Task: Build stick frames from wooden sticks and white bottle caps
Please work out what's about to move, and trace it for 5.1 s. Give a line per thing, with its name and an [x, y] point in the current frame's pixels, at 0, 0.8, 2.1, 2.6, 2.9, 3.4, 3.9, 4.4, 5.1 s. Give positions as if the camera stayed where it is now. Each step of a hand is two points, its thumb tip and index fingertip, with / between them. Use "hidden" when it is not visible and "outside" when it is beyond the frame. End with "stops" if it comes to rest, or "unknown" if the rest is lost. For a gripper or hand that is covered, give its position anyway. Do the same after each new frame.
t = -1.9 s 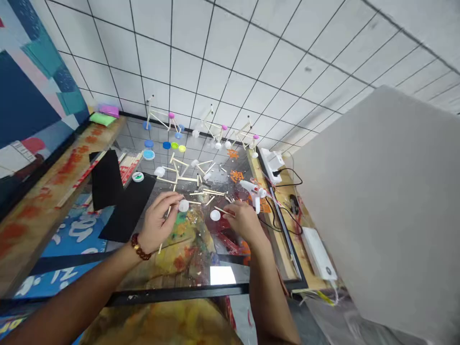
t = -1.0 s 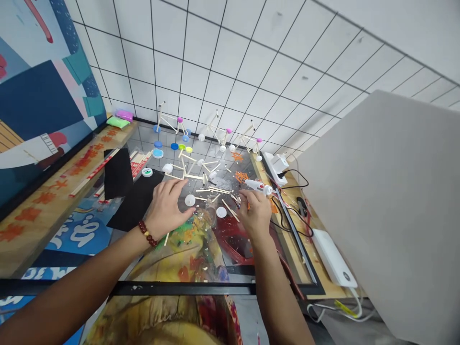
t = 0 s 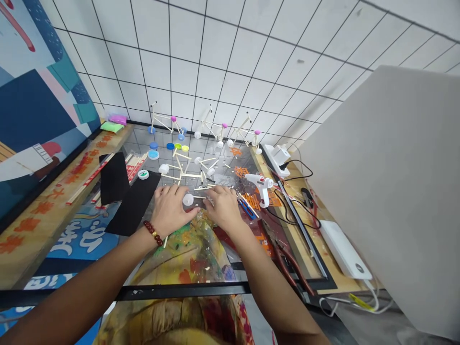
long wooden stick: [169, 227] [169, 227] [169, 227] [169, 227] [169, 227] [169, 227] [169, 227] [169, 227] [174, 211]
left hand: [196, 208]/[190, 193] [189, 203]/[186, 198] [190, 199]/[187, 189] [191, 200]/[186, 191] [188, 201]/[185, 192] [187, 201]/[186, 192] [187, 201]/[188, 194] [187, 202]/[187, 196] [186, 210]/[187, 203]
right hand: [206, 200]/[204, 195] [204, 198]/[204, 199] [207, 198]/[206, 198] [207, 198]/[205, 200] [207, 199]/[204, 200] [207, 200]/[204, 201] [206, 201]/[203, 202] [202, 201]/[201, 200] [198, 203]/[198, 205]

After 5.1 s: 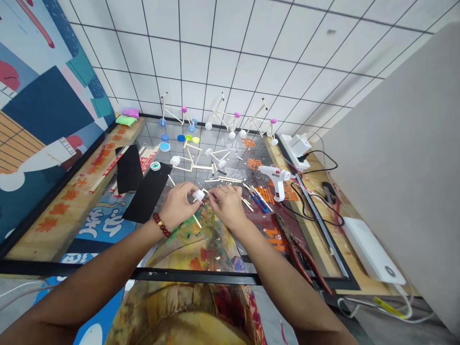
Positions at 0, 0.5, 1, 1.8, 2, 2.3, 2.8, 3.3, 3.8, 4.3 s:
long wooden stick: [185, 201] [185, 202] [185, 202] [185, 202] [186, 205] [175, 211] [171, 209] [173, 207] [172, 212] [171, 211]
left hand: [197, 201]/[198, 194] [198, 202]/[198, 195] [205, 204]/[200, 190] [187, 195]/[194, 194] [187, 195]/[193, 196] [185, 192]/[192, 189] [195, 209]/[201, 213] [187, 194]/[188, 188] [172, 199]/[180, 203] [175, 205]/[177, 211]
right hand: [209, 195]/[208, 196] [209, 195]/[208, 196] [219, 193]/[213, 186] [230, 216]/[231, 221] [222, 218]/[214, 212] [222, 242]/[217, 237] [228, 199]/[223, 197] [226, 198]/[216, 192] [229, 195]/[221, 193] [228, 206]/[219, 204]

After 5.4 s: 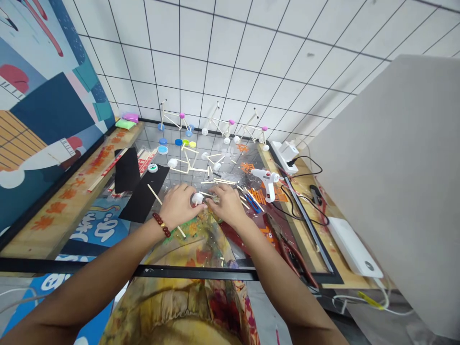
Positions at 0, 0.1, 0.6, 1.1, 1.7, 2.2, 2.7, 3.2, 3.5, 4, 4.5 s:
white bottle cap with attached sticks: [197, 198] [196, 197] [189, 187] [181, 177] [190, 188] [194, 194] [195, 194] [195, 195] [194, 192] [190, 186] [190, 185]
left hand: [203, 205]/[195, 198] [200, 203]/[195, 198] [191, 192]/[191, 183] [188, 182]/[183, 173] [192, 195]/[193, 183] [195, 199]/[197, 189] [197, 200]/[198, 191] [197, 200]/[198, 192] [196, 199]/[197, 189] [197, 193]/[193, 179] [197, 188]/[190, 181]
right hand: [208, 199]/[208, 192] [208, 199]/[207, 196] [218, 195]/[214, 189] [205, 204]/[202, 201] [202, 202]/[206, 186] [207, 199]/[204, 199] [208, 198]/[204, 200] [208, 198]/[204, 200] [207, 199]/[208, 188] [205, 201]/[210, 183] [205, 200]/[208, 187]

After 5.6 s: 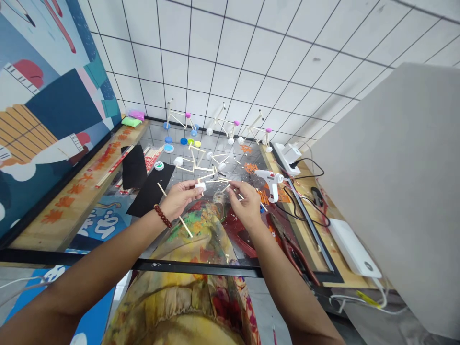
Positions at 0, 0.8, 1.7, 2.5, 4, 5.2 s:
white bottle cap with attached sticks: [201, 186] [202, 192] [199, 185] [198, 188] [190, 188] [199, 199]
short wooden stick: [225, 188] [227, 187] [236, 183] [223, 192] [218, 192] [214, 197]
left hand: [206, 189]/[204, 184] [206, 198]/[202, 185] [203, 186]/[200, 182] [202, 188]/[196, 178] [191, 190]/[193, 183] [193, 185]/[198, 181]
right hand: [228, 189]/[227, 184] [234, 187]/[231, 182] [245, 178]/[241, 179] [229, 189]/[226, 190] [222, 194]/[219, 195] [219, 201]/[218, 205]

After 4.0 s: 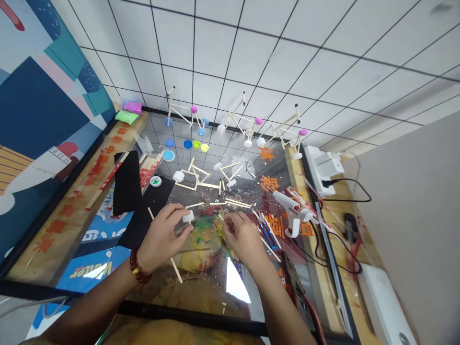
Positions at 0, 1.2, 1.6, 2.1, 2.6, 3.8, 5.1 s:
white bottle cap with attached sticks: [188, 218] [196, 234] stops
short wooden stick: [221, 218] [216, 226] [216, 227] [218, 229] [218, 229] [206, 247] [206, 244]
left hand: [188, 223]/[191, 215] [189, 224]/[196, 218] [206, 211]/[210, 213] [210, 214]/[211, 220] [210, 214]/[212, 220] [197, 244]/[199, 218] [193, 246]/[200, 244]
right hand: [226, 223]/[223, 222] [222, 232]/[220, 236] [220, 234]/[219, 229] [226, 233]/[217, 225] [222, 240]/[216, 224] [216, 245]/[210, 244] [214, 245]/[209, 239]

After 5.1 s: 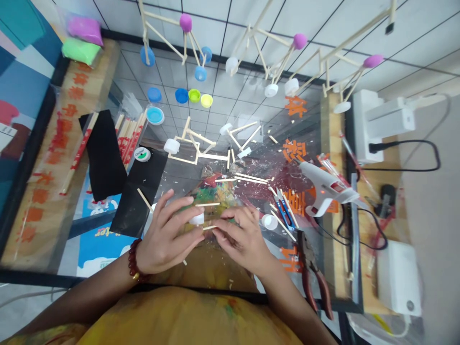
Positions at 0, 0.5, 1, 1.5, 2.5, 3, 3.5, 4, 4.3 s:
short wooden stick: [210, 227] [208, 226] [222, 209] stops
short wooden stick: hidden hidden hidden hidden [236, 258] [221, 227] [209, 229] stops
left hand: [195, 233]/[203, 234] [189, 230]/[193, 232] [178, 223]/[185, 223] [161, 216]/[160, 213] [167, 222]/[169, 221] [183, 226]/[186, 221] [194, 231]/[200, 205] [196, 233]/[202, 232] [195, 230]/[201, 235]
right hand: [220, 229]/[214, 224] [223, 228]/[218, 228] [264, 220]/[262, 214] [233, 186]/[230, 185] [256, 266]/[240, 257] [237, 231]/[231, 228] [224, 232]/[218, 229] [223, 233]/[217, 230] [225, 232]/[223, 222]

